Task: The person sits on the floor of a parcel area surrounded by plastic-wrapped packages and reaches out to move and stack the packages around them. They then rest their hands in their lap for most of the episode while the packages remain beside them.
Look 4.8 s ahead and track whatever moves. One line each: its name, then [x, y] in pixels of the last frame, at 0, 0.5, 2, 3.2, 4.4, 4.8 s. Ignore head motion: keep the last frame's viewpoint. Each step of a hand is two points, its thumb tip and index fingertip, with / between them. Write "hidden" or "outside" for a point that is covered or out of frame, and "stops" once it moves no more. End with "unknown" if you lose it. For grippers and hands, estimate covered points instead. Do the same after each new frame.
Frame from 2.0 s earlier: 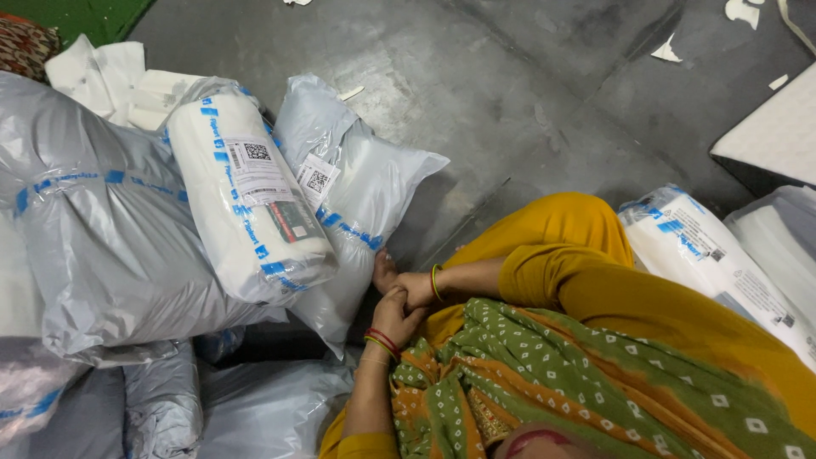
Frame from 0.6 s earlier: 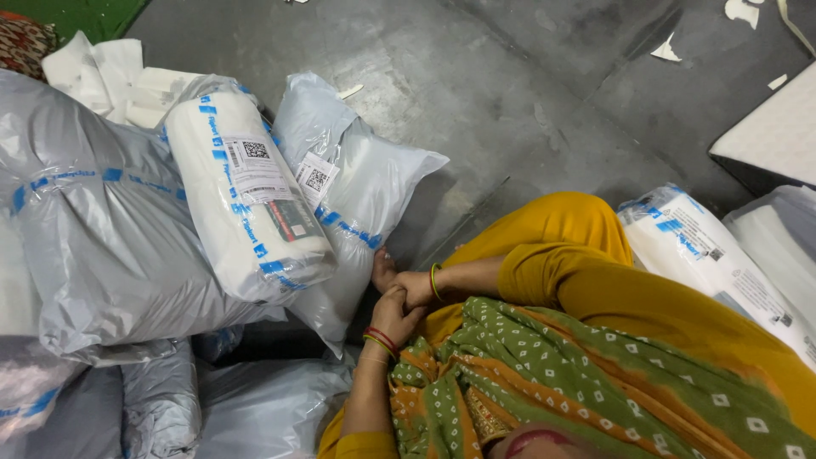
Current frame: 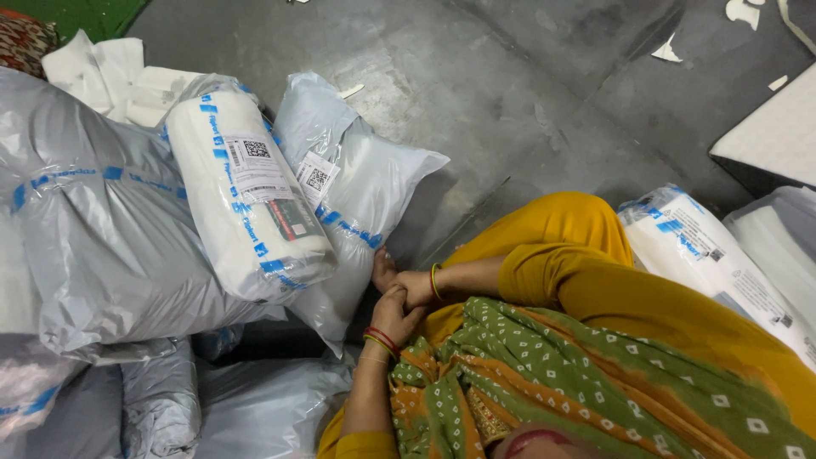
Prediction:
left hand: [424, 307]/[412, 299] [423, 308]/[412, 300] [421, 308]/[413, 295] [409, 311]/[413, 299] [402, 309]/[412, 298] [403, 307]/[412, 296]

